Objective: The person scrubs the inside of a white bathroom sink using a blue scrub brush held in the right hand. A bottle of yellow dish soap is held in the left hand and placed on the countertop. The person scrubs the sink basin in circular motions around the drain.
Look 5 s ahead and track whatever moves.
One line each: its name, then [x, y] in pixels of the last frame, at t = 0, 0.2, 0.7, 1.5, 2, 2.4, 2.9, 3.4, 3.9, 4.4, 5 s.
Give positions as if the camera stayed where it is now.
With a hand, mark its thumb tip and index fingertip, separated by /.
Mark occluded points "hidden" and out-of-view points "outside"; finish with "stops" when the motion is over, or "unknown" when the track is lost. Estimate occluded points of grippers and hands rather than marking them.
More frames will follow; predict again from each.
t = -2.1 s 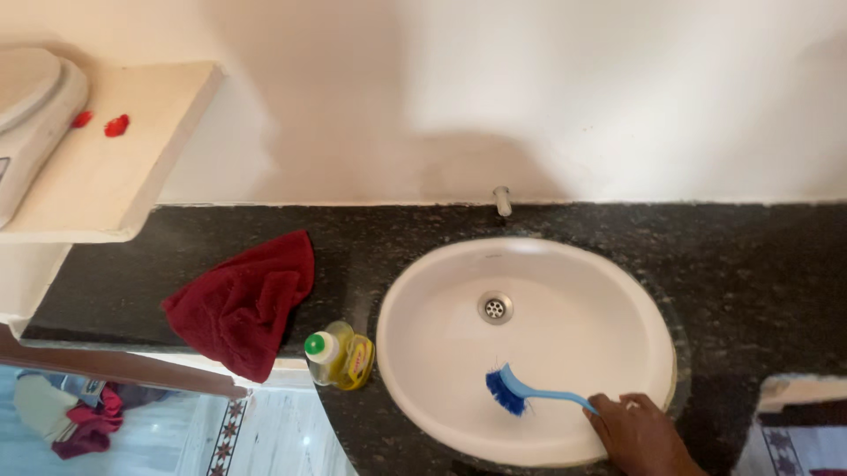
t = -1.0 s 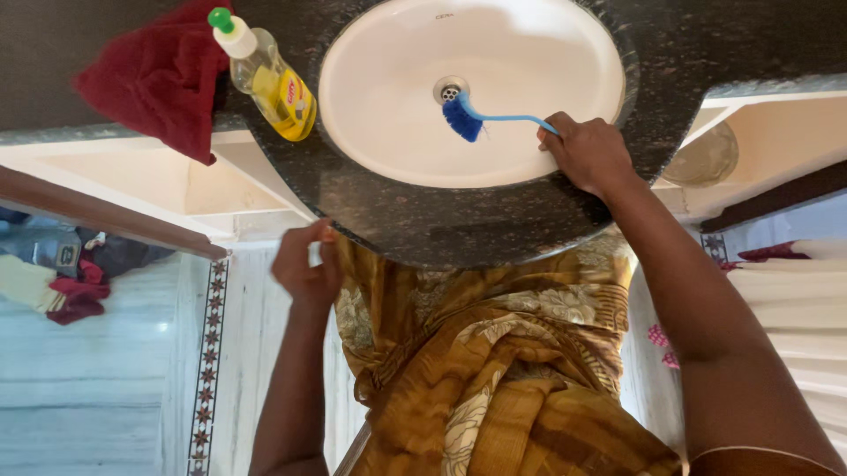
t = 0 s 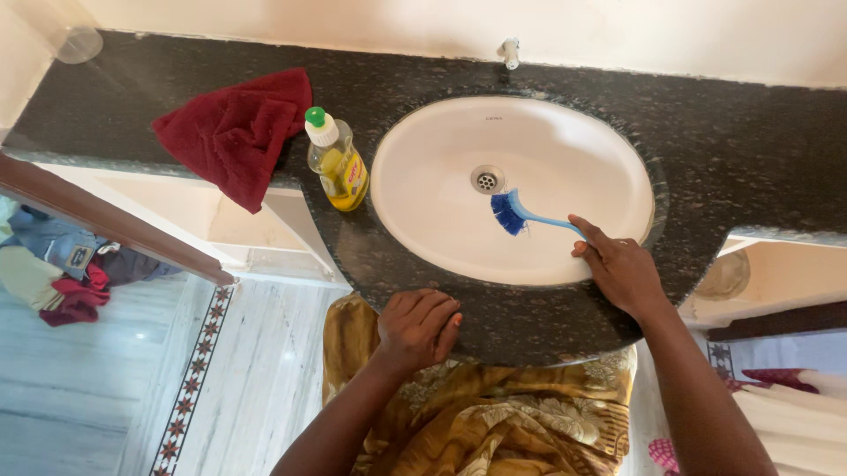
blue scrub brush: [529, 217] [528, 213] [543, 150] [444, 216] [437, 214] [457, 193] [517, 164] [524, 157] [548, 150] [542, 162] [558, 162]
yellow dish soap bottle: [336, 161] [336, 161] [336, 161] [327, 163] [323, 97] [326, 95] [321, 97] [323, 98] [330, 103] [329, 99] [325, 97]
left hand: [457, 310]/[455, 303] [454, 310]/[452, 302] [350, 196]/[269, 179] [352, 165]/[286, 140] [354, 102]/[313, 82] [358, 112]/[307, 95] [355, 121]/[303, 102] [355, 124]/[312, 105] [359, 126]/[318, 107] [360, 124]/[317, 98] [356, 123]/[316, 97]
right hand: [580, 246]/[575, 215] [580, 244]/[575, 211] [569, 154]/[570, 148] [485, 208]/[482, 208] [482, 203]/[477, 201] [487, 193]/[488, 189] [529, 171]/[530, 159] [539, 163]/[538, 158] [568, 145]/[571, 135] [561, 181]/[570, 183] [570, 166]/[573, 166]

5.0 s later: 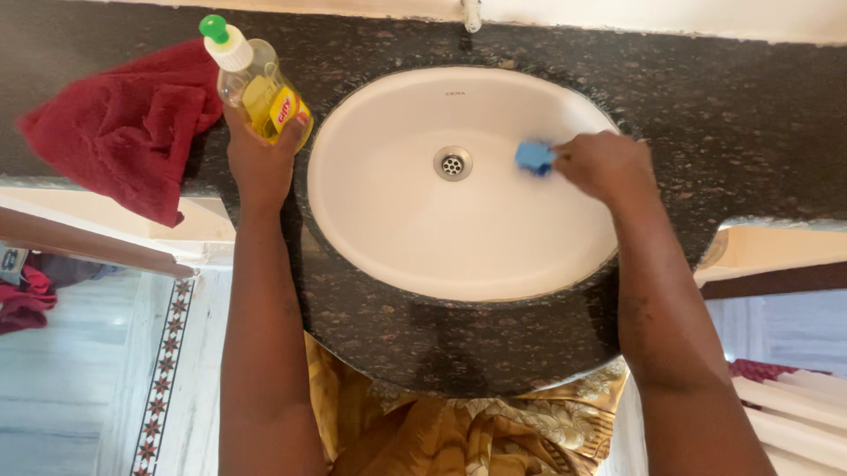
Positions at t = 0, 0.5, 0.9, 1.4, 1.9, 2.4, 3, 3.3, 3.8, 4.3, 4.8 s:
blue scrub brush: [544, 157] [447, 212] [422, 178] [530, 131] [523, 142] [486, 190] [549, 149] [411, 237] [416, 228] [409, 213] [464, 142]
yellow dish soap bottle: [257, 86] [261, 87] [265, 86] [265, 84] [279, 82] [270, 81] [270, 80] [271, 86] stops
left hand: [300, 118]/[246, 86] [304, 119]/[252, 85] [306, 117]/[254, 87] [306, 121]/[258, 91] [316, 118]/[270, 88] [313, 118]/[267, 90] [310, 113]/[252, 82] [309, 115]/[258, 86] [307, 116]/[256, 86] [307, 113]/[256, 85] [312, 111]/[262, 91]
right hand: [558, 163]/[560, 161] [488, 205]/[484, 200] [445, 187]/[440, 176] [550, 131]/[551, 127] [525, 160]/[528, 147] [512, 187]/[508, 182] [564, 147]/[567, 145] [466, 225]/[455, 216] [465, 218]/[459, 211] [438, 218]/[431, 210] [474, 156]/[474, 141]

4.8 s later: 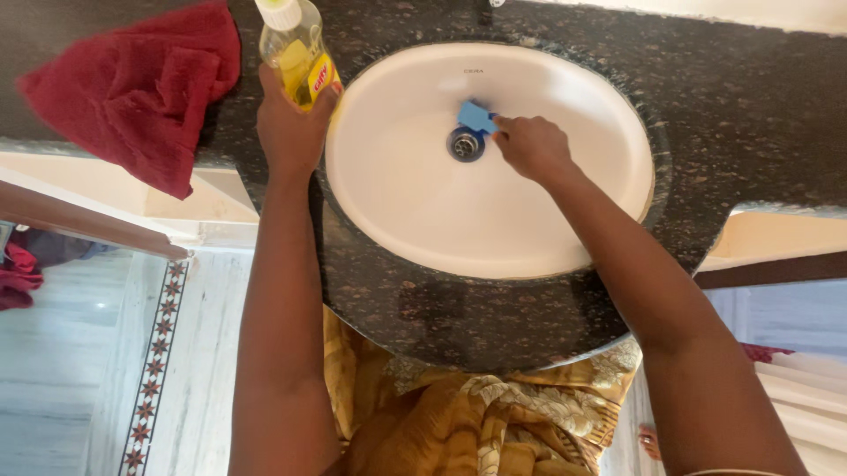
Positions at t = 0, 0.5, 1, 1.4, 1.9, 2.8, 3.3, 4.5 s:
blue scrub brush: [483, 122] [519, 116] [515, 113] [396, 182] [515, 158] [428, 190] [419, 199] [392, 178]
left hand: [336, 82]/[285, 60] [338, 82]/[286, 58] [333, 83]/[281, 52] [330, 87]/[279, 53] [329, 90]/[277, 54] [323, 85]/[268, 46] [323, 81]/[274, 54] [320, 82]/[274, 55]
right hand: [494, 136]/[493, 121] [538, 117]/[538, 113] [530, 119]/[528, 120] [430, 188]/[421, 175] [527, 163]/[519, 154] [466, 177]/[459, 176] [464, 188]/[459, 182] [431, 181]/[425, 172]

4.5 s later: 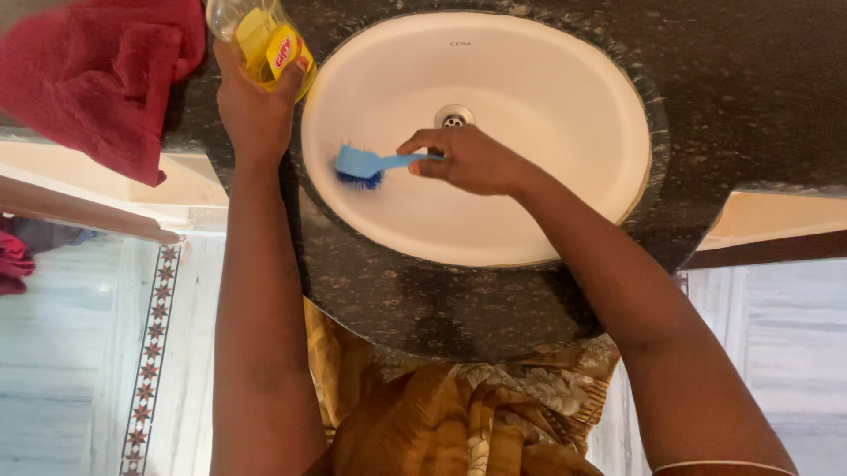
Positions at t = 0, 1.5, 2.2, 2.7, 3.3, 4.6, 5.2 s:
blue scrub brush: [380, 164] [414, 145] [492, 93] [450, 138] [425, 183] [488, 109] [456, 136]
yellow dish soap bottle: [262, 40] [269, 34] [267, 35] [264, 34] [254, 35] [323, 131] [279, 225]
left hand: [299, 61]/[247, 31] [310, 60]/[256, 37] [308, 59]/[254, 38] [302, 56]/[249, 27] [292, 54]/[240, 35] [331, 178]/[303, 137] [326, 242]/[281, 225]
right hand: [421, 167]/[415, 157] [452, 143]/[448, 134] [501, 104]/[498, 97] [486, 129]/[485, 125] [464, 168]/[456, 164] [499, 115]/[497, 100] [477, 149]/[470, 138]

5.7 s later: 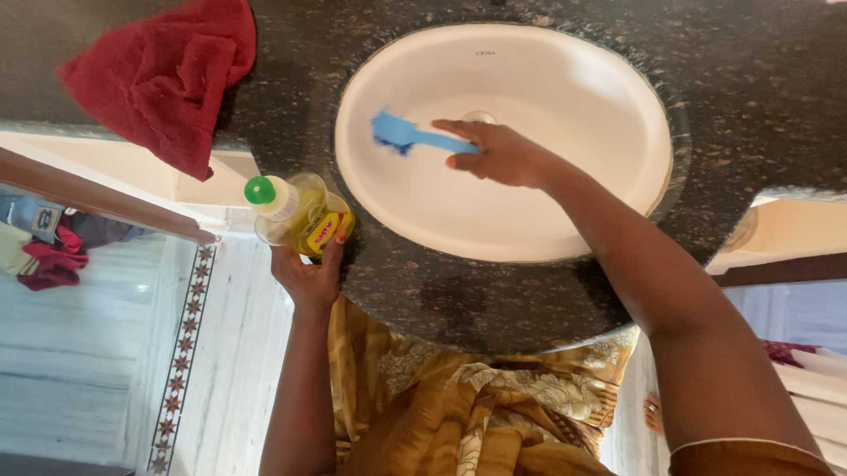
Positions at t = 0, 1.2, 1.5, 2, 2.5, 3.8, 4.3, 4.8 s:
blue scrub brush: [418, 136] [426, 172] [521, 97] [490, 97] [418, 176] [493, 141] [442, 161] [422, 171]
right hand: [454, 164]/[445, 129] [458, 176]/[449, 166] [535, 101]/[541, 98] [509, 110]/[509, 96] [457, 176]/[449, 169] [520, 138]/[516, 137] [475, 158]/[469, 154] [462, 168]/[448, 157]

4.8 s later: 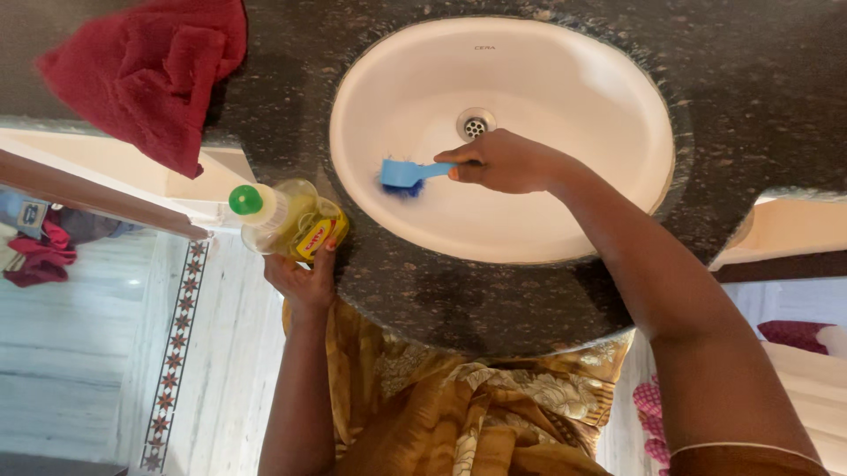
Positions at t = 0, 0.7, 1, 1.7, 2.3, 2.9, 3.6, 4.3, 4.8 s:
blue scrub brush: [420, 172] [428, 179] [522, 113] [455, 123] [488, 158] [481, 119] [496, 119] [453, 192] [442, 185]
right hand: [460, 170]/[446, 158] [467, 178]/[456, 171] [530, 126]/[541, 127] [470, 139]/[471, 118] [504, 157]/[501, 158] [496, 125]/[492, 115] [518, 120]/[514, 111] [492, 175]/[481, 169] [482, 163]/[485, 162]

